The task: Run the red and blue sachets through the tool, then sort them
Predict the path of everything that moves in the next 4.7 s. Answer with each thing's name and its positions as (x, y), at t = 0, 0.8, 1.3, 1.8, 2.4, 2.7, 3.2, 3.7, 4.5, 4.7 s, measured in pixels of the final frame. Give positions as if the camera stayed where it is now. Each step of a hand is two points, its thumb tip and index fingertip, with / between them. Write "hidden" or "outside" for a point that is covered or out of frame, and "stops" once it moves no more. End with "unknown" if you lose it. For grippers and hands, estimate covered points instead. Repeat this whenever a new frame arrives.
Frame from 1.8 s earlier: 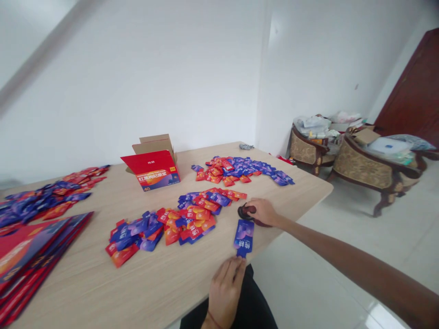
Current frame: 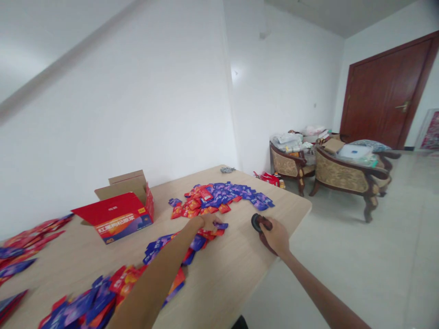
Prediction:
dark red and black handheld tool: (262, 226) (262, 226) (263, 226) (262, 227) (263, 227) (260, 229) (207, 315) (219, 258) (226, 254) (233, 239)
blue sachet: hidden hidden (224, 192) (226, 207) (220, 284) (219, 285) (217, 284) (218, 294) (218, 295) (220, 298)
left hand: (214, 232)/(223, 228) (223, 205)/(221, 200) (228, 195)/(225, 191) (223, 204)/(223, 203) (213, 319)/(213, 318) outside/(227, 321) outside outside outside outside
right hand: (262, 223)/(263, 219) (262, 223)/(262, 219) (262, 223)/(263, 219) (263, 224)/(263, 220) (263, 225)/(265, 222) (261, 228)/(261, 223) (210, 316)/(205, 307) (219, 258)/(216, 254) (227, 252)/(225, 248) (231, 238)/(231, 232)

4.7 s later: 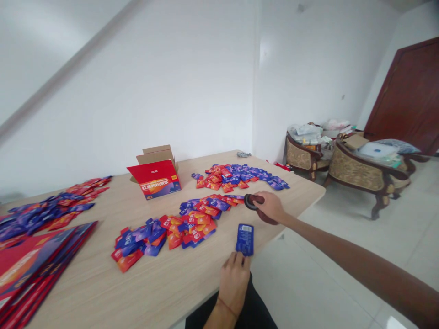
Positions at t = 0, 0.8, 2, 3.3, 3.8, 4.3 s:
dark red and black handheld tool: (256, 203) (250, 210) (232, 252) (275, 201) stops
blue sachet: (245, 239) (240, 242) (243, 234) (236, 237) (239, 191) hidden
left hand: (244, 266)/(247, 264) (232, 262)/(236, 255) (236, 273)/(240, 265) (246, 244)/(240, 235) (250, 192)/(247, 187) unknown
right hand: (255, 201)/(254, 198) (250, 209)/(247, 203) (233, 253)/(230, 249) (275, 198)/(276, 200) stops

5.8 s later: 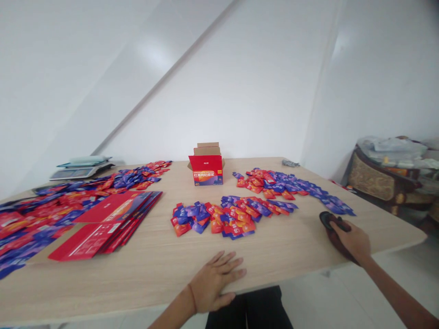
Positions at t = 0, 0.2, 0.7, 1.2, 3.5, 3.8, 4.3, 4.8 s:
blue sachet: hidden hidden hidden hidden hidden hidden (327, 191) (311, 212)
right hand: (332, 222)/(338, 223) (333, 222)/(339, 222) (332, 222)/(338, 223) (332, 222)/(338, 223) (334, 226)/(330, 213) (340, 228)/(333, 215) (339, 227)/(334, 216) (335, 226)/(331, 215)

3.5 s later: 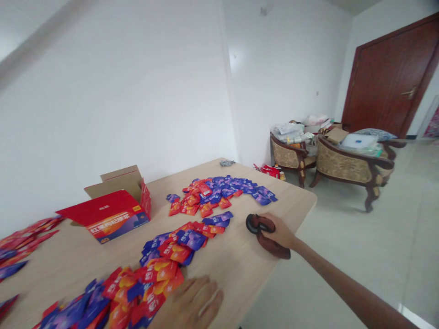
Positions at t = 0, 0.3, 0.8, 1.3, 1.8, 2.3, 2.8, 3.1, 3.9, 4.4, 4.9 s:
dark red and black handheld tool: (261, 228) (263, 226) (263, 226) (262, 226) (255, 231) (220, 292) (220, 262) (207, 326) (237, 246) (225, 263) (212, 310)
blue sachet: hidden hidden (253, 192) (242, 225) (225, 280) (224, 298) (226, 292) (222, 283) (214, 309) (220, 306) (217, 318)
left hand: (209, 312)/(226, 294) (259, 199)/(259, 194) (253, 195)/(250, 191) unknown
right hand: (263, 232)/(257, 217) (268, 231)/(260, 219) (267, 230)/(261, 220) (265, 230)/(260, 218) (258, 242)/(253, 222) (225, 304)/(215, 288) (223, 266)/(219, 262) (215, 323)/(206, 318) (235, 248)/(232, 238) (227, 267)/(219, 253) (218, 316)/(214, 310)

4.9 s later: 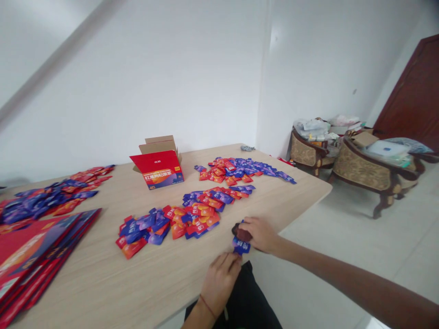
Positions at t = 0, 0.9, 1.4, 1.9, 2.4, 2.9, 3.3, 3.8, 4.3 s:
dark red and black handheld tool: (242, 234) (254, 215) (277, 199) (277, 198) (278, 199) stops
blue sachet: (241, 243) (244, 236) (246, 233) (244, 228) (226, 199) (223, 200) stops
left hand: (238, 266)/(243, 262) (238, 265)/(244, 260) (247, 247)/(247, 237) (248, 237)/(243, 227) (224, 209)/(232, 191) unknown
right hand: (246, 237)/(243, 235) (257, 219)/(252, 217) (277, 198)/(276, 194) (278, 199)/(277, 193) stops

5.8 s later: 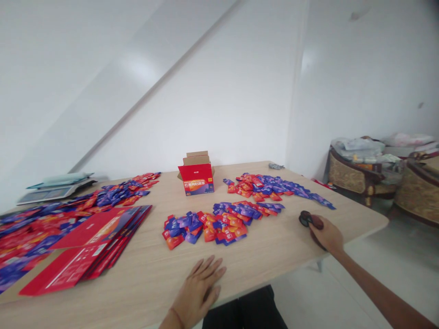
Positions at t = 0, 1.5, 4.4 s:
pile of red and blue sachets: (270, 187) (270, 187) (251, 174)
left hand: (218, 289)/(227, 267) (218, 287)/(227, 265) (236, 183)/(231, 177)
right hand: (311, 222)/(313, 216) (310, 222)/(311, 215) (252, 179)/(261, 174)

